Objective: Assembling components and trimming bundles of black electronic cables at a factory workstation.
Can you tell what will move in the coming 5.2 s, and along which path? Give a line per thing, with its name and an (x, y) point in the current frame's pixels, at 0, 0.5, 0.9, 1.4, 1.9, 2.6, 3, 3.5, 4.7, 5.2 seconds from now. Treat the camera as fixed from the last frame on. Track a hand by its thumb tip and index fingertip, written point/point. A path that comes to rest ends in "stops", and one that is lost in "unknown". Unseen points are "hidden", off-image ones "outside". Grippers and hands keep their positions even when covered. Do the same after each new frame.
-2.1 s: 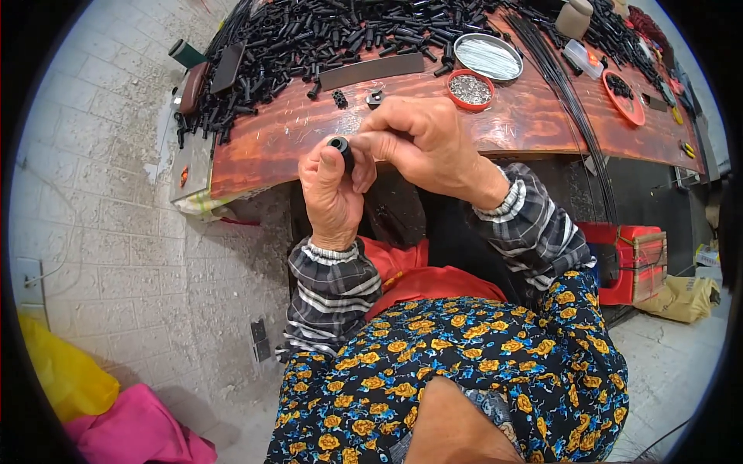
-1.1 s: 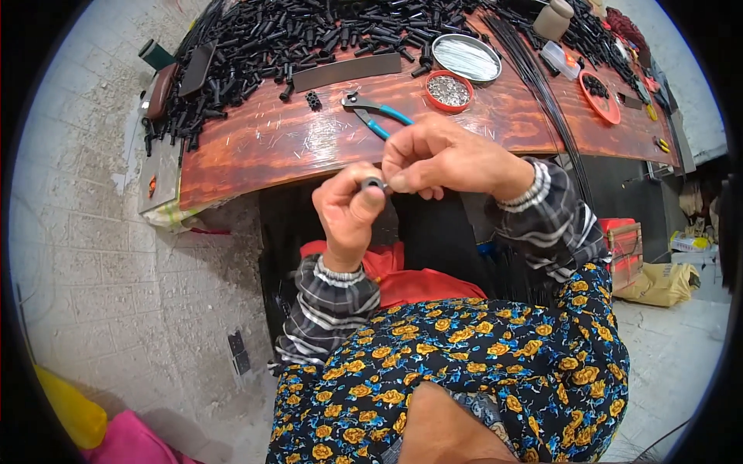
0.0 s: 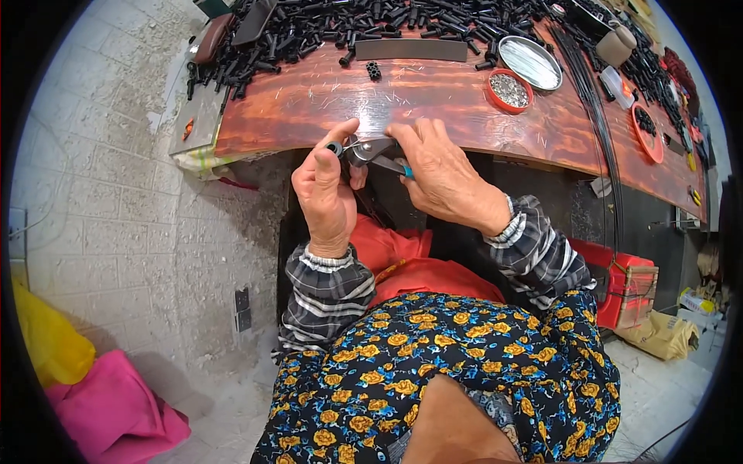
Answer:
black cable bundle with tubular end cap: (346, 172) (353, 181) (356, 182) (339, 191) (334, 189) (346, 167) (343, 162) (350, 159) (383, 152) (411, 161)
blue-handled cutting pliers: (385, 155) (405, 147) (410, 167) (394, 176) (393, 168) (402, 162) (394, 144) (401, 148) (496, 56) (547, 71)
short thin metal wire: (351, 145) (360, 156) (368, 178) (351, 187) (347, 184) (353, 156) (351, 145) hidden hidden hidden
left hand: (315, 152)/(352, 124) (337, 169)/(364, 135) (387, 196)/(378, 155) (374, 203)/(367, 164) (375, 205)/(370, 159) (292, 121)/(374, 146) (286, 122)/(364, 129) (298, 118)/(371, 126) (344, 133)/(385, 137) (387, 131)/(417, 137)
right hand: (412, 173)/(394, 135) (424, 155)/(410, 127) (444, 190)/(421, 159) (441, 197)/(417, 159) (421, 188)/(407, 137) (434, 187)/(423, 161) (435, 156)/(410, 112) (415, 156)/(424, 147) (513, 84)/(510, 79) (522, 79)/(521, 71)

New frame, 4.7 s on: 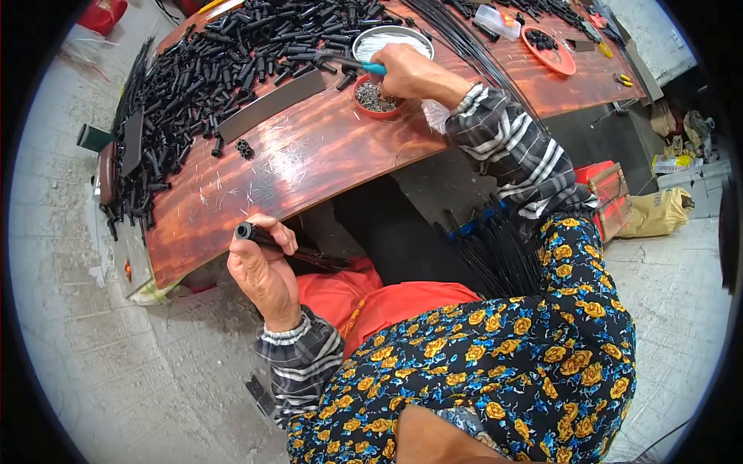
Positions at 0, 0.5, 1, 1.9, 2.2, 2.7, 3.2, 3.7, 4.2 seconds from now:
black cable bundle with tubular end cap: (276, 242) (302, 240) (302, 248) (281, 241) (279, 237) (286, 228) (352, 248) (318, 207) (295, 220)
blue-handled cutting pliers: (354, 64) (406, 55) (377, 125) (365, 141) (336, 145) (323, 191) (326, 192) (372, 132) (355, 145)
short thin metal wire: hidden hidden (321, 204) (310, 208) (309, 204) (315, 199) (322, 194) (330, 188) (316, 214)
left hand: (230, 251)/(273, 222) (262, 232)/(300, 210) (327, 217)/(327, 205) (303, 216)/(307, 202) (302, 213)/(309, 205) (317, 205)/(318, 193) (337, 193)/(331, 184) (276, 187)/(320, 160) (306, 218)/(312, 175)
right hand: (385, 82)/(380, 77) (383, 79)/(380, 70) (331, 200)/(330, 176) (328, 209)/(312, 184) (328, 199)/(312, 177) (341, 191)/(322, 176) (353, 185)/(335, 168) (347, 191)/(330, 168) (335, 210)/(318, 187)

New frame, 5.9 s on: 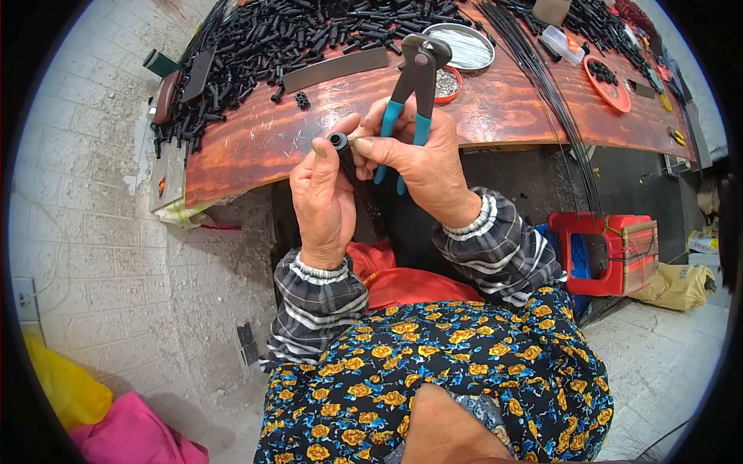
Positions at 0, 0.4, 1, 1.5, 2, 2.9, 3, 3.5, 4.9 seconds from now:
black cable bundle with tubular end cap: (353, 174) (352, 175) (350, 176) (351, 176) (351, 175) (309, 187) (308, 190) (306, 195) (277, 194)
blue-handled cutting pliers: (410, 104) (408, 101) (396, 94) (396, 92) (391, 91) (355, 168) (353, 170) (345, 167) (356, 114)
short thin metal wire: (351, 140) (350, 140) (348, 143) (351, 144) (352, 142) (311, 168) (310, 171) hidden hidden
left hand: (314, 138)/(354, 118) (311, 141)/(355, 121) (310, 141)/(355, 122) (313, 140)/(357, 123) (315, 141)/(359, 123) (262, 156)/(329, 146) (262, 157)/(329, 149) (263, 166)/(322, 154) (227, 177)/(288, 149)
right hand: (359, 140)/(366, 132) (360, 143)/(364, 135) (362, 144)/(360, 130) (365, 144)/(361, 130) (363, 140)/(359, 126) (393, 173)/(391, 153) (391, 174)/(383, 153) (382, 153)/(367, 130) (371, 130)/(383, 119)

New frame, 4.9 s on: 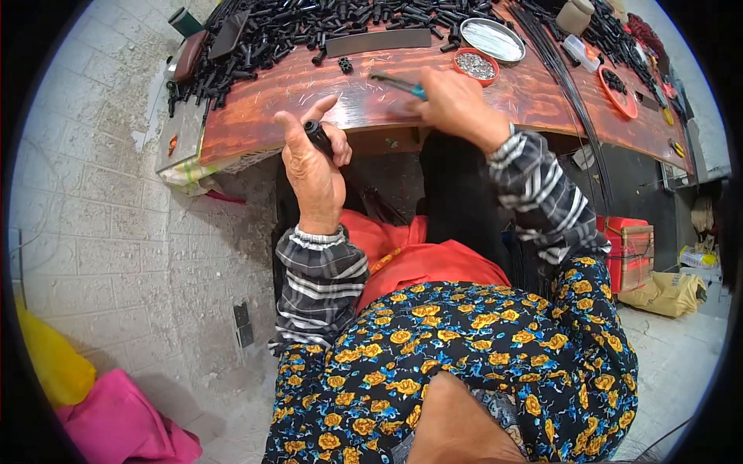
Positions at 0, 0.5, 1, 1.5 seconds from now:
black cable bundle with tubular end cap: (325, 144) (205, 186) (228, 271) hidden
blue-handled cutting pliers: (403, 85) (432, 87) stops
left hand: (277, 116)/(340, 103) (84, 227)/(112, 180) (171, 219)/(183, 208) (277, 258)/(284, 259)
right hand: (415, 102)/(427, 93) (613, 320)/(601, 335) (664, 407)/(646, 450) (377, 390)/(365, 409)

